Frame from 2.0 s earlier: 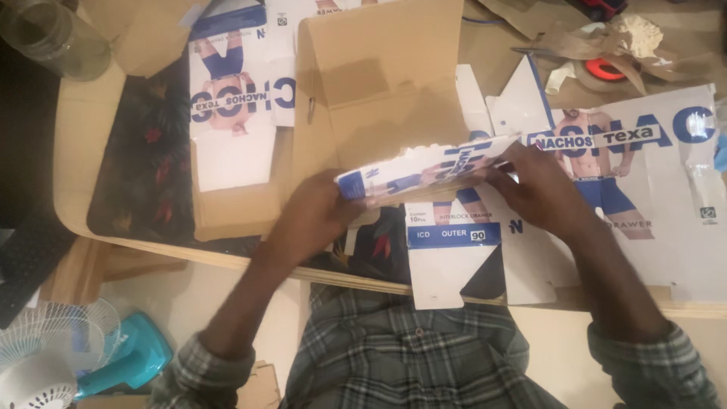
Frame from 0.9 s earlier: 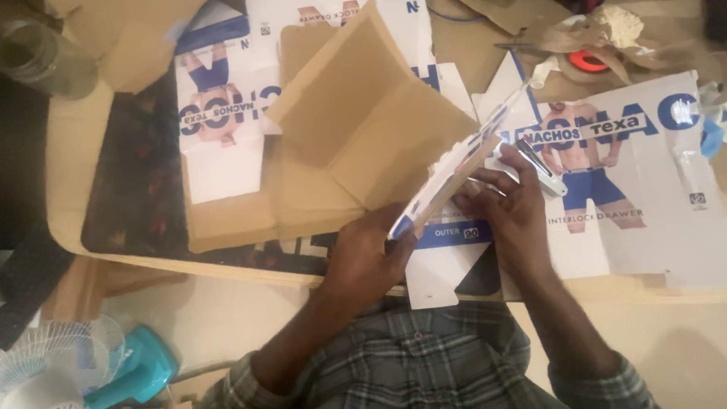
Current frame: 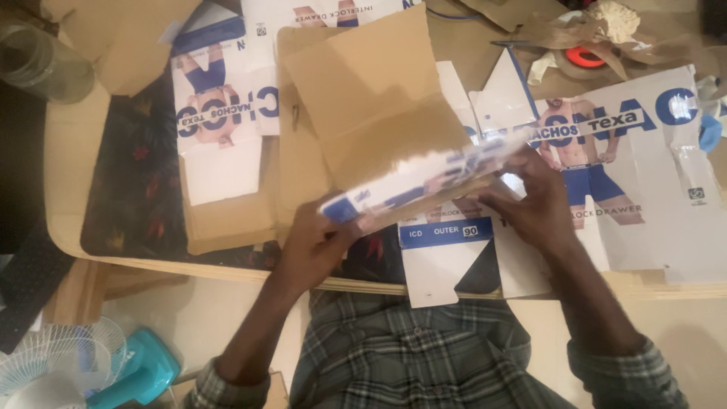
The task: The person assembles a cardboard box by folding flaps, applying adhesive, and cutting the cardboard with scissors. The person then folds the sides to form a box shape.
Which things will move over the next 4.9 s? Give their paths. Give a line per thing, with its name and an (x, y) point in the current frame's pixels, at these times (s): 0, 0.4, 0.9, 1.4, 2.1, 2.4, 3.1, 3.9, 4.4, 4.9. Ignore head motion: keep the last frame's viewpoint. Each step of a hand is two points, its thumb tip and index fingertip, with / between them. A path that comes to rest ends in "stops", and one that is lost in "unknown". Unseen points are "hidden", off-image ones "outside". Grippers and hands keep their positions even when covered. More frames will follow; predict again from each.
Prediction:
large creased brown cardboard sheet: (375, 114) (382, 125) (371, 113) (370, 123) (371, 128) (370, 123) (368, 116) (373, 120) stops
small cardboard panel with printed back: (426, 182) (443, 226) (439, 148) (432, 183) (441, 235) (428, 177) (423, 165) (430, 242) (432, 240) (416, 248)
left hand: (360, 223)/(364, 214) (374, 247)/(367, 205) (345, 193)/(354, 183) (349, 214)/(359, 197) (364, 238)/(381, 217) (362, 213)/(364, 209) (362, 209)/(374, 201) (349, 232)/(370, 203) (375, 215)/(351, 175) (427, 198)/(426, 188)
right hand: (475, 194)/(486, 164) (475, 201)/(482, 175) (482, 178)/(505, 154) (476, 195)/(478, 176) (475, 215)/(469, 185) (488, 185)/(494, 173) (491, 191)/(491, 191) (493, 211)/(490, 188) (501, 214)/(506, 190) (475, 218)/(481, 189)

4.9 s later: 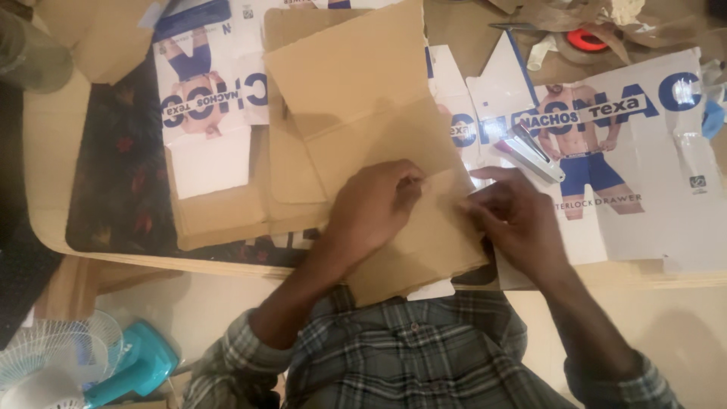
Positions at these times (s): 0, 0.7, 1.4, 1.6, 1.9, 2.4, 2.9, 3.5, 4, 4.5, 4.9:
small cardboard panel with printed back: (409, 239) (388, 245) (387, 245) (387, 246) (387, 246) (395, 236) (408, 243) (413, 245) (411, 247) (409, 244) (394, 240)
left hand: (419, 188)/(418, 178) (411, 192)/(416, 187) (410, 194)/(413, 185) (411, 190)/(413, 187) (416, 192)/(410, 187) (422, 181)/(415, 173) (438, 194)/(434, 185) (443, 197)/(433, 184) (437, 196)/(429, 185) (433, 192)/(426, 182) (428, 190)/(429, 186)
right hand: (469, 208)/(475, 178) (449, 212)/(435, 186) (445, 209)/(431, 185) (446, 207)/(434, 185) (438, 198)/(434, 187) (481, 188)/(489, 152) (462, 212)/(467, 182) (462, 202)/(456, 185) (469, 191)/(453, 183) (455, 190)/(441, 188) (457, 192)/(458, 179)

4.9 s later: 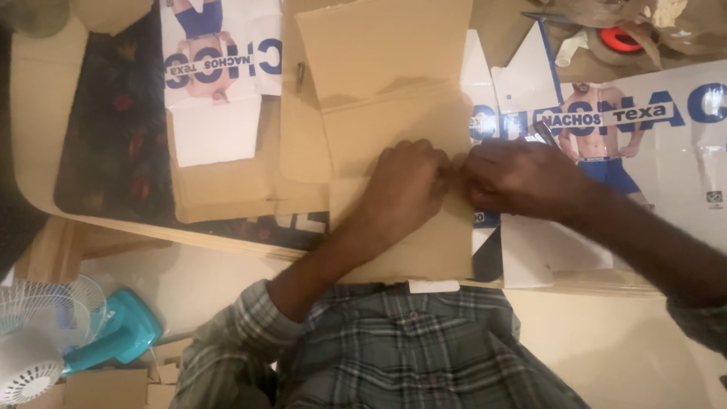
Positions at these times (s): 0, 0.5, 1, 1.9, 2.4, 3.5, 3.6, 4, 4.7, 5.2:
small cardboard panel with printed back: (401, 229) (414, 234) (412, 237) (420, 229) (423, 225) (457, 216) (457, 217) (427, 246) (422, 251) (423, 255)
left hand: (441, 181)/(442, 177) (444, 180)/(446, 168) (438, 185)/(435, 174) (439, 179)/(442, 164) (434, 171)/(439, 157) (401, 183)/(394, 172) (400, 181)/(395, 174) (392, 179)/(396, 173) (392, 181)/(396, 173) (399, 179)/(397, 179)
right hand: (471, 185)/(473, 172) (472, 185)/(473, 168) (505, 143)/(525, 132) (455, 170)/(475, 171) (504, 153)/(515, 150) (421, 192)/(425, 165) (416, 190)/(415, 167) (442, 196)/(411, 181) (432, 206)/(426, 201) (433, 198)/(415, 182)

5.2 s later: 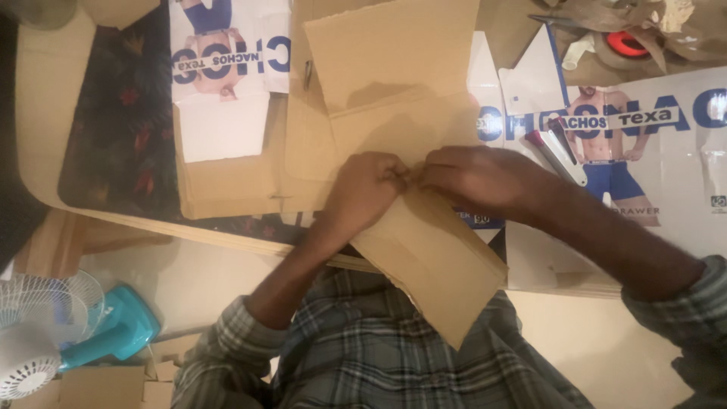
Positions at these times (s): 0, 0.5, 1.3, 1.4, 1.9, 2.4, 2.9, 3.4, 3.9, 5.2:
small cardboard panel with printed back: (428, 256) (430, 253) (429, 262) (431, 260) (421, 261) (417, 262) (440, 240) (433, 249) stops
left hand: (407, 179)/(404, 179) (402, 179)/(403, 174) (399, 184)/(407, 179) (398, 182)/(404, 183) (399, 184)/(403, 181) (404, 182)/(397, 195) (417, 170)/(422, 168) (411, 170)/(411, 169) (410, 167)/(418, 170) (418, 167)/(414, 168)
right hand: (441, 199)/(423, 183) (441, 208)/(425, 195) (449, 180)/(424, 171) (444, 177)/(421, 167) (432, 181)/(415, 175) (448, 162)/(445, 144) (441, 193)/(437, 171) (435, 195)/(425, 177) (445, 199)/(445, 179) (445, 193)/(447, 181)

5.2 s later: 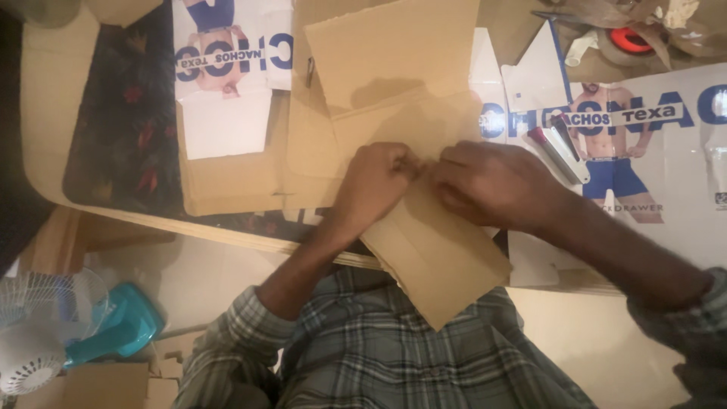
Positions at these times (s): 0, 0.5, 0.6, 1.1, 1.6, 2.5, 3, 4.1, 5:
large creased brown cardboard sheet: (398, 98) (398, 92) (398, 92) (418, 108) (427, 74) (416, 74) (423, 69) (421, 73) (437, 64)
small cardboard panel with printed back: (434, 245) (467, 186) (461, 168) (453, 282) (450, 200) (447, 234) (440, 243) (438, 240) (441, 236)
left hand: (418, 163)/(415, 164) (403, 135)/(406, 128) (384, 122)/(385, 105) (360, 118)/(325, 65) (342, 93)/(348, 83) (397, 189)/(363, 117) (389, 198)/(363, 117) (386, 192)/(363, 118) (406, 190)/(388, 128)
right hand: (446, 188)/(447, 176) (536, 187)/(543, 140) (543, 193)/(549, 166) (553, 310)/(535, 276) (509, 179)/(510, 160) (506, 204)/(512, 183) (498, 193)/(504, 159) (500, 195)/(500, 171) (500, 188)/(496, 170)

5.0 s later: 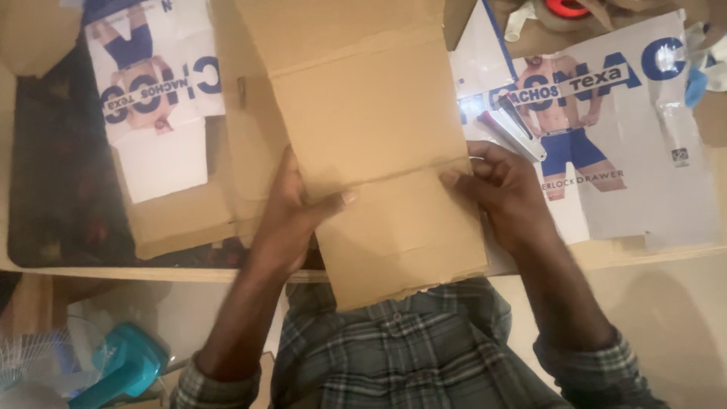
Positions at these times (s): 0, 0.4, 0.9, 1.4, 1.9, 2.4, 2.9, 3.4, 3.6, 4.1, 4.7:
large creased brown cardboard sheet: (359, 59) (356, 54) (360, 46) (350, 40) (333, 27) (346, 29) (358, 38) (366, 44) (376, 49) (367, 60) (351, 77)
small cardboard panel with printed back: (400, 236) (398, 233) (402, 235) (397, 234) (383, 225) (384, 234) (382, 240) (384, 240) (383, 241) (385, 245) (398, 241)
pink and white stapler: (512, 131) (512, 131) (512, 131) (512, 131) (516, 122) (486, 185) (479, 188) (467, 191) (465, 202) (468, 204) (479, 204)
left hand: (353, 198)/(325, 134) (352, 198)/(332, 141) (354, 194)/(351, 166) (355, 190)/(350, 173) (340, 177)/(335, 156) (343, 188)/(336, 161) (347, 189)/(339, 164) (353, 196)/(349, 178) (354, 201)/(350, 187) (354, 209)/(343, 191) (361, 217)/(350, 196)
right hand: (452, 176)/(446, 157) (452, 176)/(444, 159) (457, 174)/(451, 153) (452, 175)/(446, 149) (485, 133)/(517, 114) (501, 172)/(472, 185) (487, 178)/(460, 184) (467, 186)/(450, 185) (466, 204)/(451, 189) (470, 210)/(456, 189) (480, 212)/(467, 181)

